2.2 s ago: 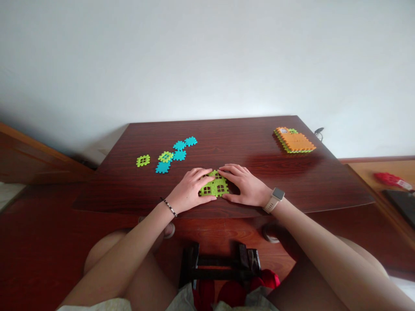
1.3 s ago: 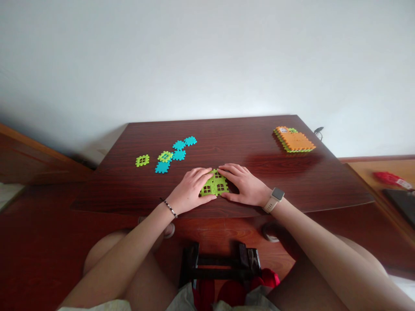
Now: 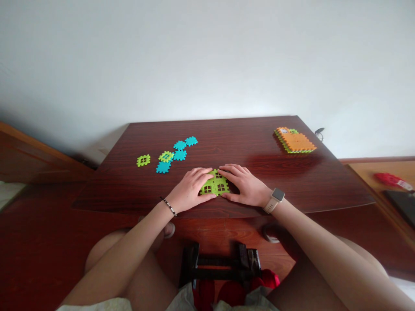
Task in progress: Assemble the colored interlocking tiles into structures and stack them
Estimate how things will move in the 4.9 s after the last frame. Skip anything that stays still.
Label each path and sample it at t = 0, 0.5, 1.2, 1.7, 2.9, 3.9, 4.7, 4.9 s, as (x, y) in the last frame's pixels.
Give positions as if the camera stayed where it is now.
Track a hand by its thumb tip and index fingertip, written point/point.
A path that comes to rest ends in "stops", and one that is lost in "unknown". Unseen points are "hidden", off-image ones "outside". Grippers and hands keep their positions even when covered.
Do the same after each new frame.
green window tile: (166, 156) (168, 155) (171, 154) (192, 168) (203, 181) (204, 173) stops
left hand: (215, 194)/(216, 178) (182, 163)/(179, 154) (173, 159)/(171, 149) (197, 172)/(195, 160) (203, 186)/(210, 177) (200, 176)/(208, 173) (196, 175)/(207, 176) (196, 175)/(207, 176)

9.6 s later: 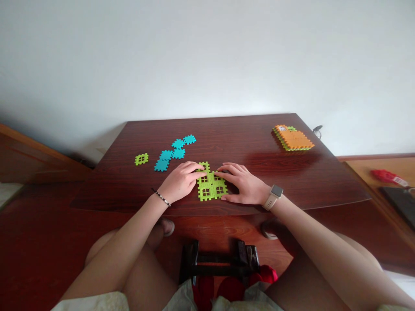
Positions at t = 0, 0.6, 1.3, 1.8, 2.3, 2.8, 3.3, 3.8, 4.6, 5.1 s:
left hand: (194, 175)/(208, 175) (190, 174)/(201, 177) (190, 176)/(204, 177) (192, 176)/(207, 177) (202, 180)/(211, 175) (205, 199)/(208, 174) (206, 200)/(210, 175) (206, 200)/(210, 175) (205, 197)/(210, 173) (198, 185)/(204, 176)

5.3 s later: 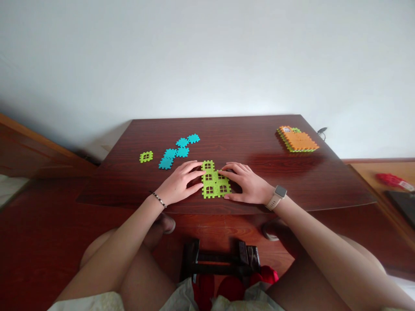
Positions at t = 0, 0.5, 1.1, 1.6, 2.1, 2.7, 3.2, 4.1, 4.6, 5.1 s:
green window tile: (147, 156) (147, 156) (144, 156) (155, 151) (196, 158) (213, 165) (215, 166) (222, 171) (223, 171) (227, 170)
left hand: (202, 183)/(208, 174) (171, 158)/(173, 150) (150, 159)/(144, 147) (162, 153)/(152, 142) (200, 166)/(197, 150) (215, 173)/(216, 155) (218, 176)/(218, 158) (226, 183)/(227, 161) (222, 180)/(227, 161) (215, 176)/(216, 156)
right hand: (224, 198)/(217, 173) (224, 198)/(216, 173) (225, 198)/(216, 173) (224, 198)/(216, 173) (224, 198)/(217, 173) (224, 199)/(217, 174) (224, 191)/(219, 170) (223, 185)/(220, 166) (223, 185)/(218, 165) (230, 179)/(222, 162)

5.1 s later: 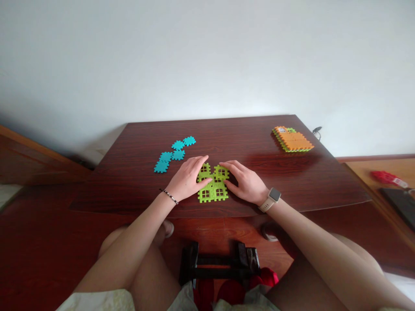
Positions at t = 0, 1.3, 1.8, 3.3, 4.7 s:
green panel of joined window tiles: (213, 187) (218, 192) stops
green window tile: (204, 169) (210, 172) stops
left hand: (211, 179)/(211, 158) (219, 187)/(219, 171) (218, 186)/(218, 173) stops

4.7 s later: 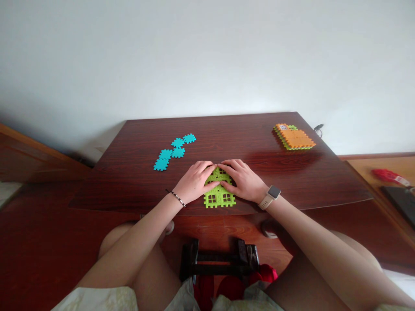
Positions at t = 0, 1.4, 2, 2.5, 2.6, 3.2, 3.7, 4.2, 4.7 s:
right hand: (221, 182)/(215, 166) (221, 182)/(216, 168) (221, 183)/(215, 171) (221, 183)/(214, 175) (221, 184)/(214, 177) (221, 182)/(215, 178) (222, 181)/(217, 179) stops

